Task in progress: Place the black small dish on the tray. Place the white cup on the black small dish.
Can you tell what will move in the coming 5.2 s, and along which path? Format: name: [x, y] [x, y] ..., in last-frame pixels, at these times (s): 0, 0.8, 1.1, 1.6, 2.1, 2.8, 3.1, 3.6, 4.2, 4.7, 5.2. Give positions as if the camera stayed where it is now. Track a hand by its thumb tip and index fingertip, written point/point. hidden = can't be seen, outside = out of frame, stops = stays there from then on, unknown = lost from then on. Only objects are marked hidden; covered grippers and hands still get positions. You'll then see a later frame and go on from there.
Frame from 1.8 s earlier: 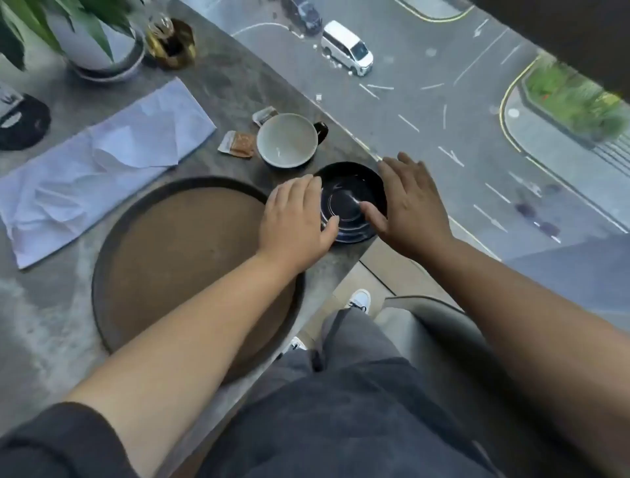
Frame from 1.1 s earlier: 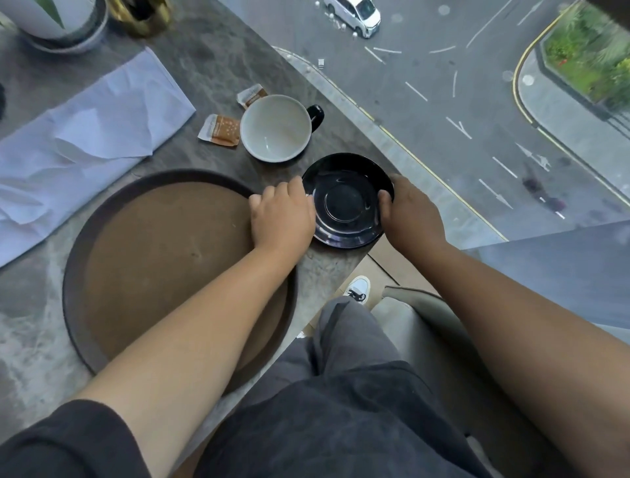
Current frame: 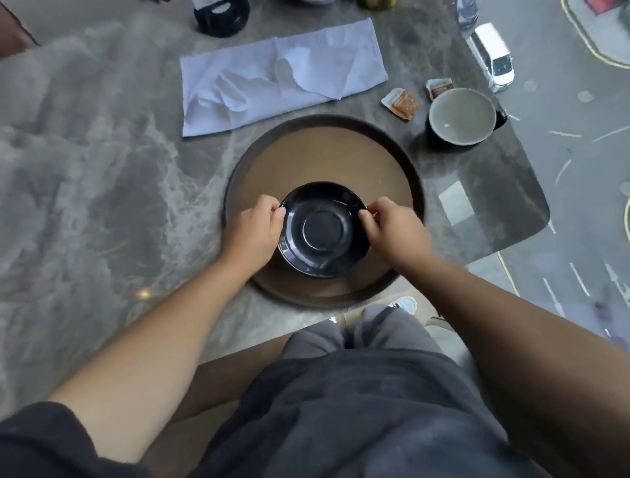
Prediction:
small black saucer: [323, 230] [284, 247] [283, 247] [287, 255] stops
white cup with black exterior: [461, 119] [461, 119] [461, 119] [461, 119] [461, 119] [460, 118] [460, 118] [418, 117] [290, 209] [277, 235] [277, 240]
left hand: [279, 207]/[274, 208] [244, 226]/[236, 229] [243, 226]/[235, 231] [289, 194]/[280, 186] [432, 167]/[420, 131] [448, 149]/[433, 96] [449, 146]/[437, 95] [407, 153]/[390, 91] [287, 245]/[253, 194] [274, 271]/[240, 221] [272, 275]/[238, 227]
right hand: [362, 207]/[368, 212] [320, 228]/[330, 234] [318, 228]/[328, 232] [365, 198]/[377, 195] [471, 171]/[500, 148] [465, 154]/[492, 102] [464, 153]/[484, 105] [427, 157]/[448, 98] [310, 245]/[314, 186] [296, 269]/[300, 210] [296, 274]/[301, 217]

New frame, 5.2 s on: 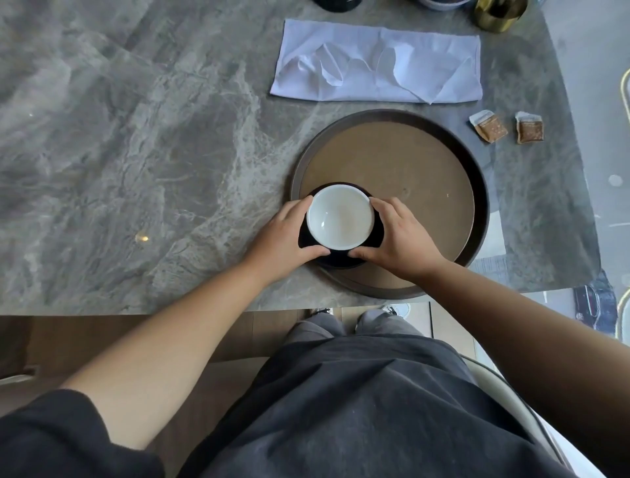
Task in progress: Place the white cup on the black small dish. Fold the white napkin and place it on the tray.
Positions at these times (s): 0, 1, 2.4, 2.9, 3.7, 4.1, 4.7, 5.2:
white cloth napkin: [379, 64] [379, 64] [384, 55] [382, 61] [376, 103] [372, 114] stops
left hand: [327, 248]/[308, 193] [303, 176]/[289, 150] [305, 61]/[305, 63] [239, 103]/[245, 97] [265, 42]/[269, 49] [272, 60]/[275, 67] [293, 69]/[281, 47] [323, 110]/[310, 86]
right hand: [350, 254]/[369, 202] [397, 172]/[419, 139] [459, 79]/[458, 83] [553, 109]/[551, 107] [500, 42]/[494, 47] [480, 55]/[473, 57] [458, 62]/[471, 47] [448, 82]/[459, 68]

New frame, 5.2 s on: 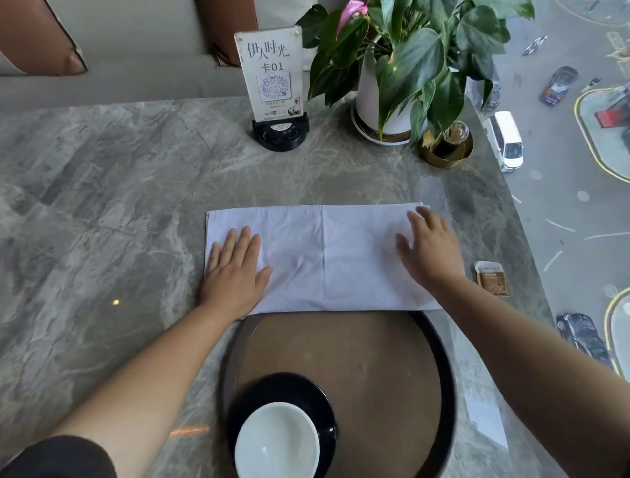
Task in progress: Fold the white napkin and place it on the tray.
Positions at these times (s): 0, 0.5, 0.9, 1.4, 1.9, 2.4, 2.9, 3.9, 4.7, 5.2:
white cloth napkin: [323, 258] [322, 258] [323, 254] [321, 250] [334, 216] [305, 223] [269, 225] [274, 231] [320, 225] [324, 235]
left hand: [266, 267]/[251, 235] [266, 265]/[252, 236] [267, 261]/[251, 231] [267, 260]/[251, 231] [278, 228]/[263, 201] [266, 259]/[248, 228] [227, 284]/[217, 259] [244, 290]/[229, 253] [323, 287]/[315, 237] [271, 275]/[280, 268]
right hand: [399, 235]/[410, 215] [429, 273]/[433, 284] [414, 242]/[418, 247] [415, 238]/[418, 243] [436, 200]/[438, 204] [345, 193]/[352, 199] [232, 220]/[241, 228] [312, 182]/[322, 185] [382, 230]/[391, 211] [383, 265]/[378, 248]

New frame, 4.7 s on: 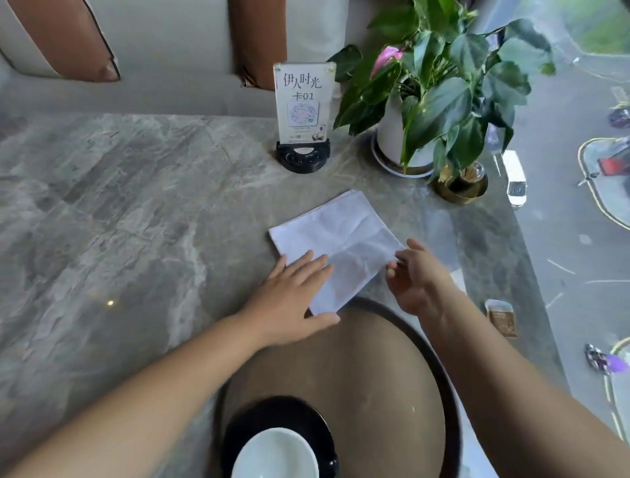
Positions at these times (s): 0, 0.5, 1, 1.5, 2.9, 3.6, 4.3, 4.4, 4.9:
white cloth napkin: [336, 248] [340, 260] [342, 246] [337, 246] [355, 236] [355, 246] [354, 251] stops
left hand: [335, 311]/[330, 261] [284, 295]/[292, 287] [286, 240]/[280, 255] [285, 246]/[274, 225] [331, 258]/[323, 233] [322, 246]/[338, 245] [340, 260]/[345, 231] stops
right hand: [396, 259]/[406, 241] [396, 295]/[391, 277] [385, 224]/[395, 234] [379, 219]/[388, 203] [389, 210]/[391, 212] [358, 267]/[361, 257] [365, 260]/[366, 255] [374, 250]/[372, 234] [374, 233]/[376, 230]

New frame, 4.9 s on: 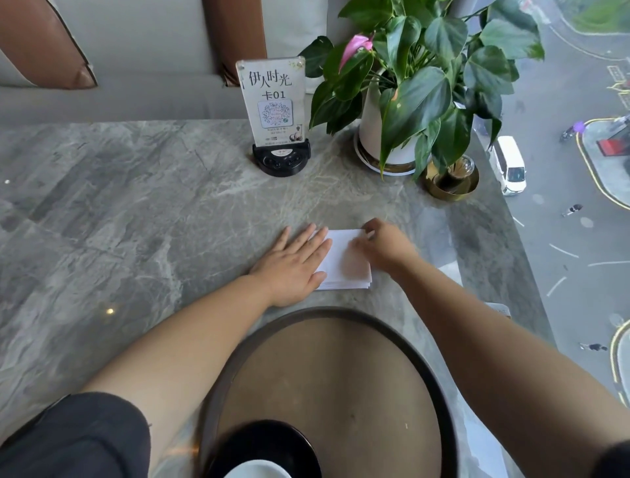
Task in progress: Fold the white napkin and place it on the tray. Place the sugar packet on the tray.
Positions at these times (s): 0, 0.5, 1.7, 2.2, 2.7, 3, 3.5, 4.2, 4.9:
white cloth napkin: [343, 259] [365, 257] outside [394, 477] outside outside outside stops
brown and white sugar packet: [446, 317] [446, 317] [446, 317] [446, 317] [446, 317] [446, 317] [446, 317] [444, 317] [524, 325]
left hand: [324, 271]/[328, 237] [340, 243]/[335, 229] outside/[353, 428] outside/[363, 446] outside outside outside/[401, 464] [421, 465]/[400, 407] [418, 467]/[393, 414]
right hand: [359, 237]/[362, 233] [385, 241]/[402, 238] outside/[438, 476] outside outside outside outside [474, 321]/[466, 314] [522, 320]/[529, 321]

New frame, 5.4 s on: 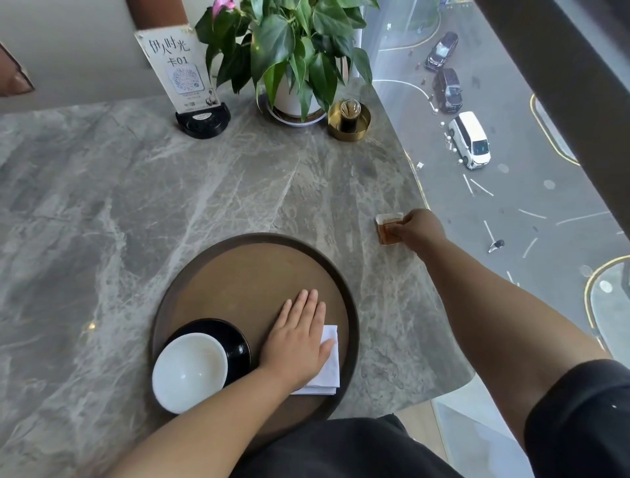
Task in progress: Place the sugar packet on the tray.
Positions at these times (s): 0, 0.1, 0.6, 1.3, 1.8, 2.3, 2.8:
brown and white sugar packet: [390, 228] [389, 228] [372, 241] [298, 302] [307, 290] [305, 292] [301, 293]
brown and white sugar packet: [388, 231] [388, 231] [372, 242] [299, 303] [307, 292] [305, 293] [302, 296]
left hand: [328, 335]/[313, 306] [328, 336]/[313, 307] [319, 301]/[315, 280] [290, 293]/[288, 298] [298, 283]/[297, 291] [294, 286]/[291, 297] [280, 270]/[269, 284]
right hand: [389, 229]/[400, 232] [390, 229]/[400, 231] [369, 243]/[381, 237] [312, 295]/[305, 297] [316, 282]/[317, 287] [317, 283]/[321, 294] [337, 276]/[341, 289]

